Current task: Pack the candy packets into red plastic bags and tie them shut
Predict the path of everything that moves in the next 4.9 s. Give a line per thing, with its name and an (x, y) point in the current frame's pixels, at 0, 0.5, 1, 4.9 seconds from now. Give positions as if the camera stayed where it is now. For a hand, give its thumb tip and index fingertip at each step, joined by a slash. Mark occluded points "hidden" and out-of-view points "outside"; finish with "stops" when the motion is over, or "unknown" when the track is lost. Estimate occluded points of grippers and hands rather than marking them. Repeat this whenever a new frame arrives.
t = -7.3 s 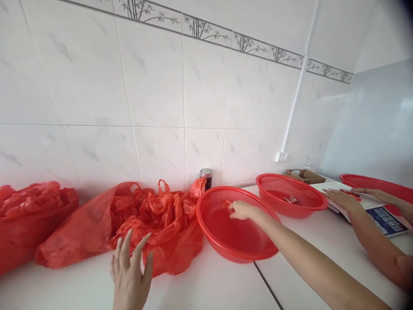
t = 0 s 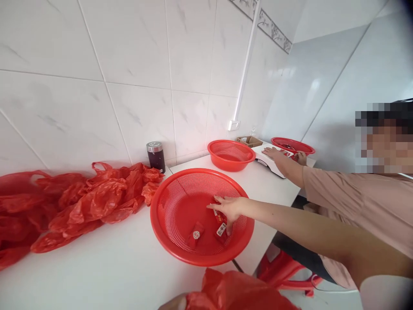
red plastic bag: hidden (226, 282) (162, 283) outside
red plastic colander: (202, 215) (209, 196) stops
bunch of red candy packets: (218, 226) (215, 203) (207, 188) (152, 288)
right hand: (232, 242)/(206, 208) (219, 214)/(215, 199) (199, 192)/(199, 187) (193, 309)/(182, 281)

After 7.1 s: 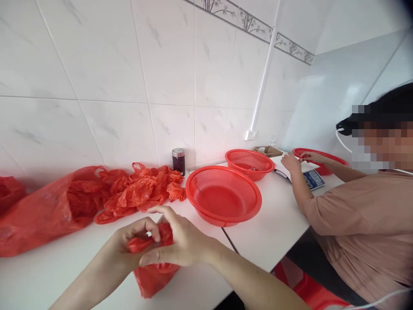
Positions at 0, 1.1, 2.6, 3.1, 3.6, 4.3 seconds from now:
red plastic bag: (155, 263) (153, 274) (160, 273) (161, 274) (163, 271) (155, 273)
left hand: (156, 250)/(152, 244) (121, 269)/(132, 265) (136, 267)/(147, 283) (152, 256)/(147, 238) (151, 260)/(159, 249) (151, 246)/(153, 236)
right hand: (142, 266)/(147, 213) (188, 223)/(184, 230) (174, 203)/(170, 210) (172, 215)/(169, 212) (183, 234)/(179, 237) (178, 233)/(173, 241)

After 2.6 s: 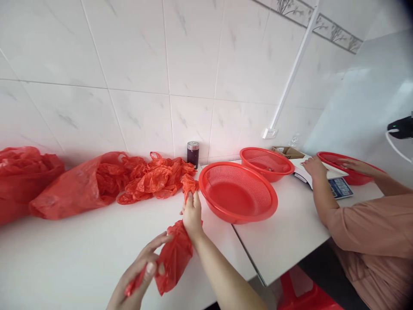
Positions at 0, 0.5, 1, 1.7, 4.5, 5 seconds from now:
red plastic bag: (189, 183) (189, 183) (189, 183) (189, 183) (185, 180) (185, 210)
left hand: (154, 247)/(162, 263) (166, 239)/(162, 223) (165, 242)/(172, 234) (166, 231)/(167, 221) (89, 233)/(88, 221) (171, 208)/(173, 209)
right hand: (188, 194)/(184, 200) (186, 205)/(183, 202) (195, 224)/(191, 226) (190, 222)/(185, 229) (186, 194)/(184, 189) (200, 197)/(204, 192)

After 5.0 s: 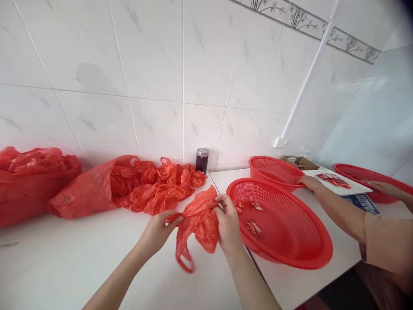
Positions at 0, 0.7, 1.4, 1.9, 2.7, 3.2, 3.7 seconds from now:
red plastic bag: (199, 221) (162, 247) (185, 251) (173, 270) (182, 264) (185, 269) (179, 251)
left hand: (183, 217)/(184, 218) (145, 239)/(154, 242) (137, 254)/(140, 251) unknown
right hand: (213, 207)/(217, 202) (178, 254)/(179, 224) (238, 225)/(236, 211) (207, 268)/(192, 264) (219, 279)/(210, 282) (208, 268)/(190, 248) (220, 259)/(207, 238)

